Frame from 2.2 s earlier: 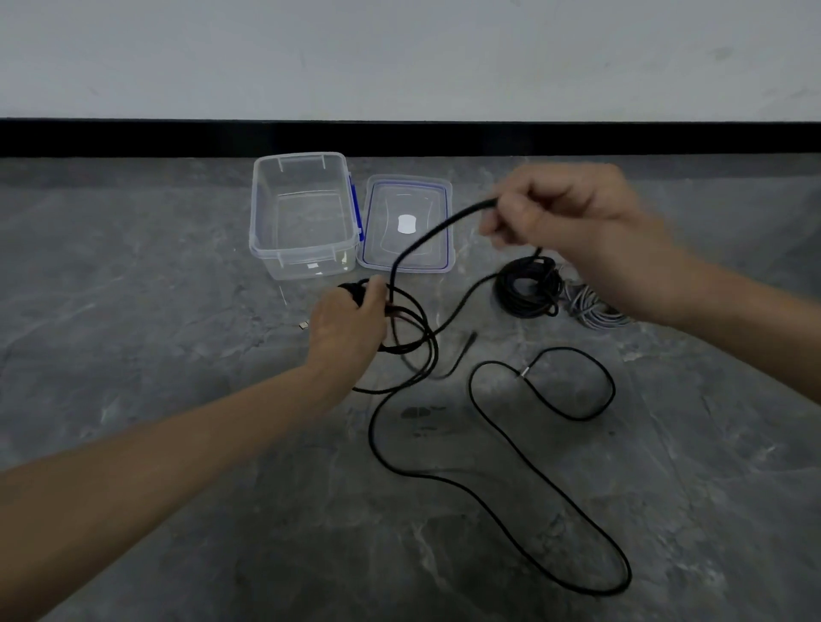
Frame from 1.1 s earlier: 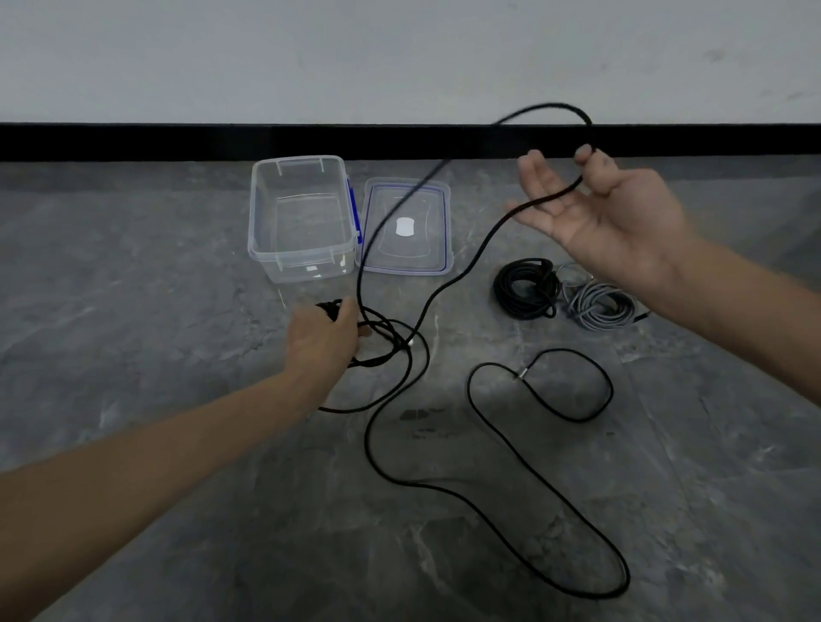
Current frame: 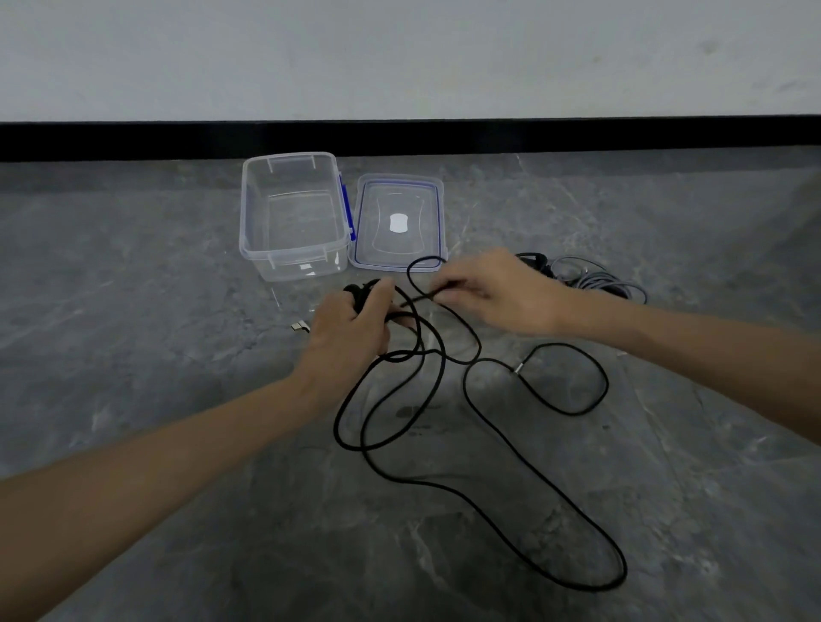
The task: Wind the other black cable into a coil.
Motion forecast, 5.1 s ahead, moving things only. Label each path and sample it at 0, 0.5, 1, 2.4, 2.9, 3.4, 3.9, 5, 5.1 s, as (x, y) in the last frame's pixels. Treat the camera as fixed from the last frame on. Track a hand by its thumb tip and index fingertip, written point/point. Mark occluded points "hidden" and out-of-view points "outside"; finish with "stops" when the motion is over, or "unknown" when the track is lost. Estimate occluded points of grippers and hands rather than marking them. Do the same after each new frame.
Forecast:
black USB cable: (395, 323) (398, 319) (398, 307) (403, 287) (404, 280) (379, 268) (386, 282) (370, 260) (380, 260)
left hand: (388, 278)/(388, 331) (397, 263)/(428, 315) (396, 246)/(422, 295) (402, 216)/(445, 264) (395, 217)/(437, 253) (362, 207)/(402, 242) (373, 222)/(412, 261) (365, 190)/(391, 234) (374, 182)/(403, 232)
right hand: (438, 292)/(433, 291) (499, 281)/(484, 278) (449, 293)/(436, 332) (481, 415)/(484, 407) (480, 261)/(445, 274) (527, 298)/(497, 305) (550, 271)/(531, 267) (506, 287)/(502, 337) (515, 288)/(509, 312)

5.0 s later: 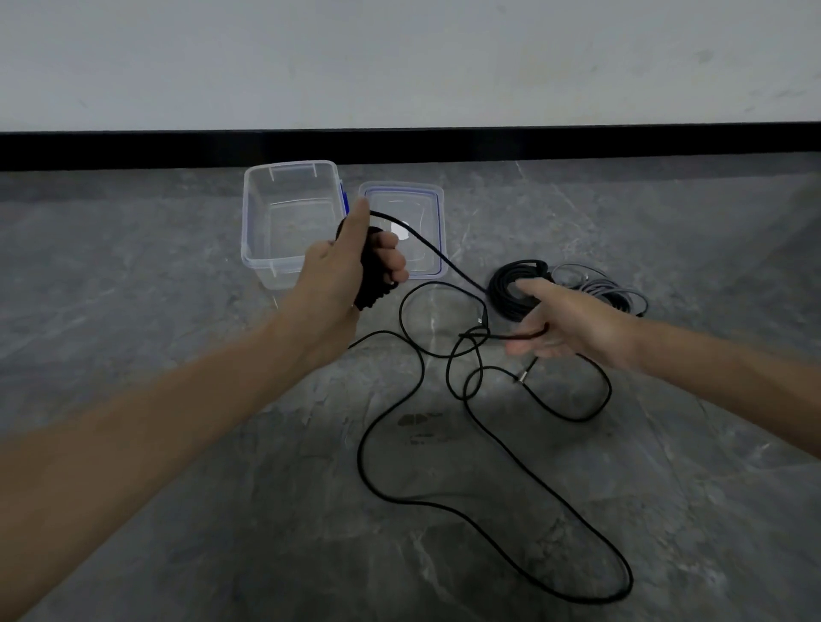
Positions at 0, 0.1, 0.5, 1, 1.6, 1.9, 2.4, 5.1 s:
black USB cable: (372, 269) (382, 269) (404, 282) (365, 224) (420, 338) (456, 348) (438, 258) (429, 335)
left hand: (368, 201)/(394, 244) (377, 193)/(406, 242) (393, 185)/(423, 248) (351, 152)/(369, 186) (440, 282)/(447, 345) (497, 311)/(489, 356) (444, 197)/(468, 223) (485, 285)/(458, 352)
right hand: (508, 295)/(504, 345) (517, 296)/(511, 320) (545, 284)/(537, 265) (489, 375)/(491, 402) (497, 227)/(509, 261) (503, 232)/(510, 262) (440, 314)/(423, 336) (453, 314)/(488, 329)

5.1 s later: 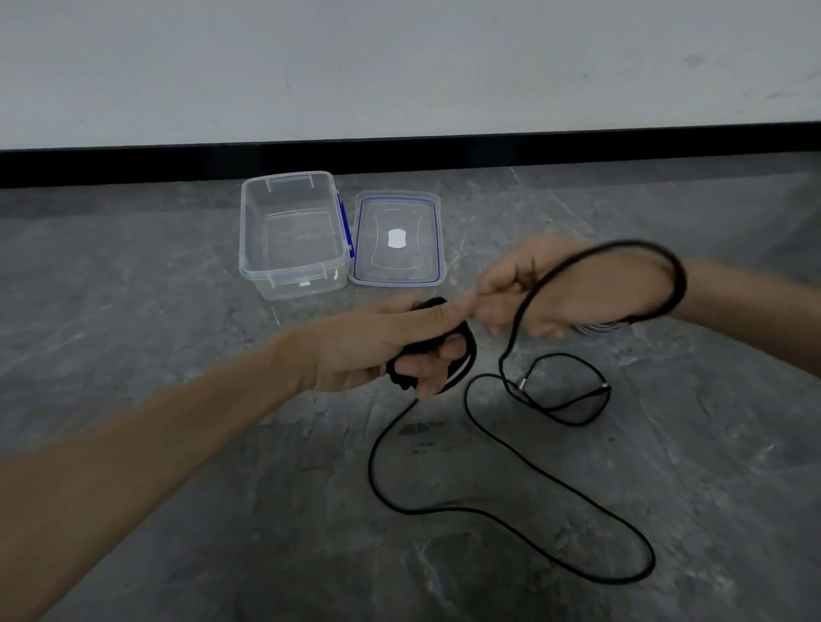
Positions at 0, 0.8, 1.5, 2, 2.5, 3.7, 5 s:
black USB cable: (427, 346) (423, 315) (400, 296) (375, 279) (380, 258) (396, 312) (407, 276)
left hand: (482, 295)/(457, 363) (453, 248)/(437, 309) (410, 232)/(404, 279) (376, 209)/(369, 248) (382, 188)/(381, 225) (441, 303)/(431, 350) (444, 268)/(456, 232)
right hand: (451, 325)/(486, 339) (472, 339)/(499, 323) (492, 311)/(492, 317) (511, 296)/(499, 338) (489, 389)/(510, 423) (458, 233)/(525, 307) (424, 380)/(435, 422)

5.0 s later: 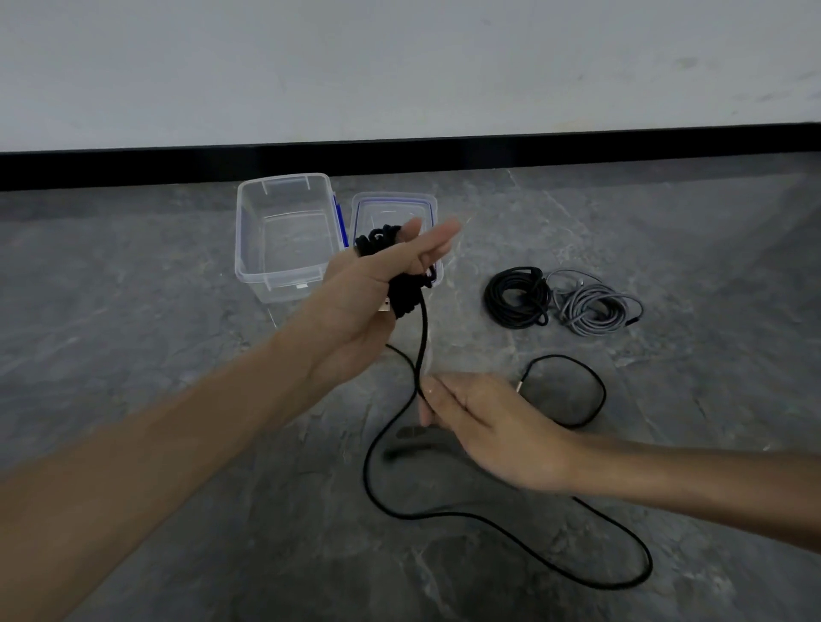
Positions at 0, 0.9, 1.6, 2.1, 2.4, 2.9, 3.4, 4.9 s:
black USB cable: (402, 280) (447, 347) (430, 285) (404, 300) (435, 348) (441, 313) (452, 310) (439, 304)
left hand: (438, 271)/(451, 236) (446, 255)/(498, 354) (439, 208)/(450, 254) (442, 276)/(424, 338) (479, 274)/(483, 357) (462, 272)/(440, 307) (471, 239)/(466, 279) (438, 249)/(448, 294)
right hand: (419, 384)/(431, 426) (450, 239)/(455, 275) (440, 323)/(430, 353) (431, 342)/(460, 371) (456, 281)/(458, 291) (467, 242)/(438, 313) (467, 256)/(452, 298) (484, 326)/(501, 338)

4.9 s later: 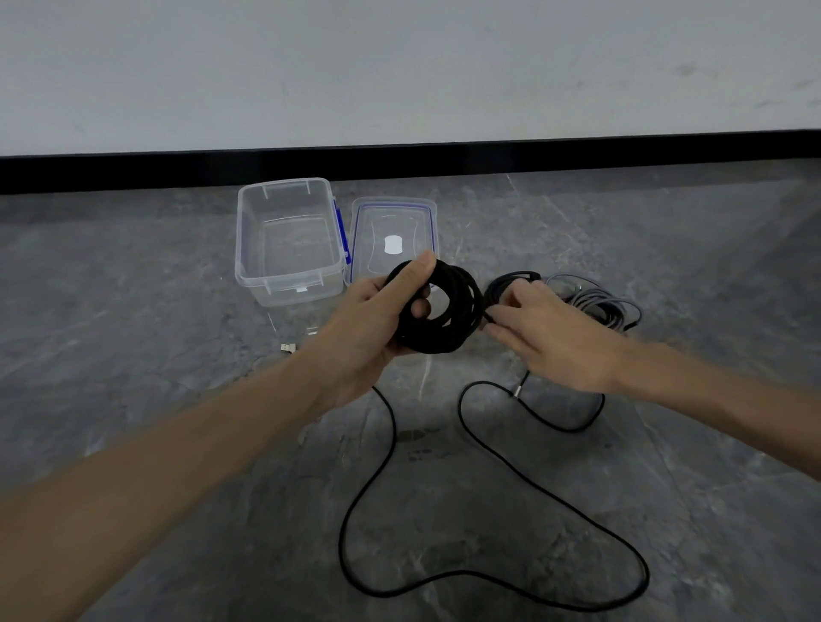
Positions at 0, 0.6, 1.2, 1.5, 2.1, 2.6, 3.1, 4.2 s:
black USB cable: (439, 309) (457, 327) (464, 336) (452, 324) (436, 315) (430, 313) (430, 311) (414, 311)
left hand: (437, 254)/(447, 299) (453, 272)/(454, 322) (466, 279)/(472, 324) (454, 264)/(455, 305) (453, 276)/(452, 313) (433, 271)/(440, 307) (428, 265)/(447, 294) (408, 265)/(419, 296)
right hand: (483, 330)/(499, 343) (479, 282)/(454, 295) (454, 308)/(428, 321) (434, 294)/(421, 318) (445, 300)/(459, 277) (435, 310)/(456, 289) (430, 304)/(444, 266) (429, 288)/(442, 305)

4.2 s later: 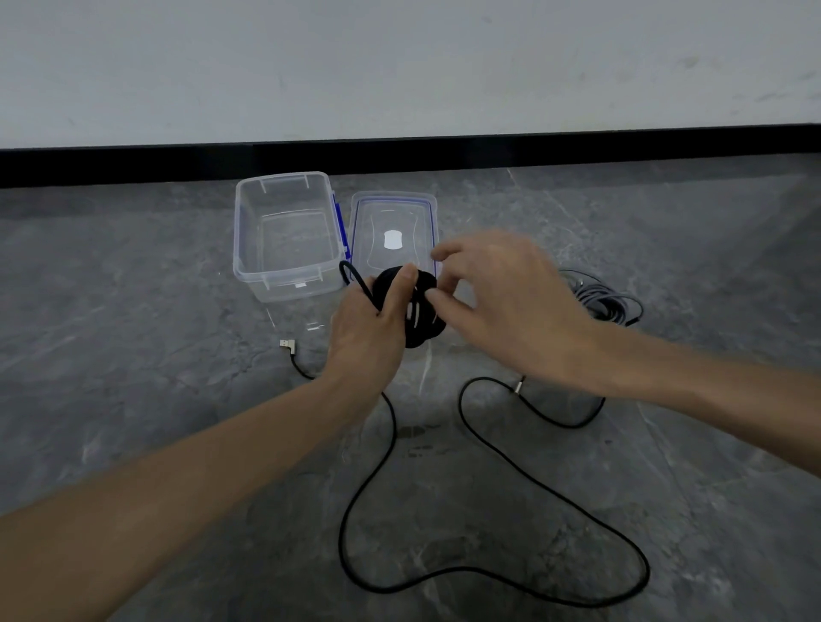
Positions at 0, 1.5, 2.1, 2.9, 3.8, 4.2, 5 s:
black USB cable: (416, 307) (478, 307) (453, 303) (453, 311) (446, 298) (452, 307) (437, 299)
left hand: (410, 259)/(420, 291) (472, 253)/(477, 310) (442, 256)/(439, 289) (452, 270)/(436, 292) (435, 257)/(427, 296) (449, 269)/(438, 301) (436, 258)/(418, 293)
right hand: (430, 282)/(444, 300) (458, 306)/(448, 308) (470, 278)/(429, 288) (440, 337)/(414, 319) (432, 316)/(442, 263) (441, 326)/(445, 276) (445, 284)/(462, 265)

